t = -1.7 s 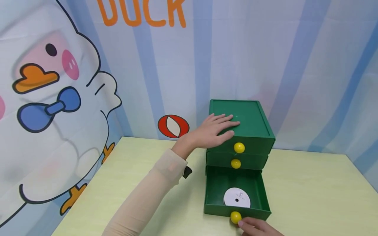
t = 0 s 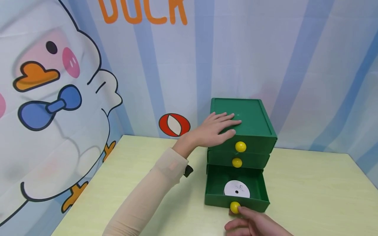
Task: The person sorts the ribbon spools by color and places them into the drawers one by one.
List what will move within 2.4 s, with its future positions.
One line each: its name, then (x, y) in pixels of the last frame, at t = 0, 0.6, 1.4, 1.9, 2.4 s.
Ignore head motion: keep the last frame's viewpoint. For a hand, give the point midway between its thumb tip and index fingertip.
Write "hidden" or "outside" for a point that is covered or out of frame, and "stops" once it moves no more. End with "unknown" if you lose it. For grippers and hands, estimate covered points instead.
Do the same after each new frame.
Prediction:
green bottom drawer with yellow knob: (236, 192) (236, 184) (235, 177) (234, 172) (234, 172)
right hand: (229, 208) (229, 192) (227, 180) (227, 173) (226, 173)

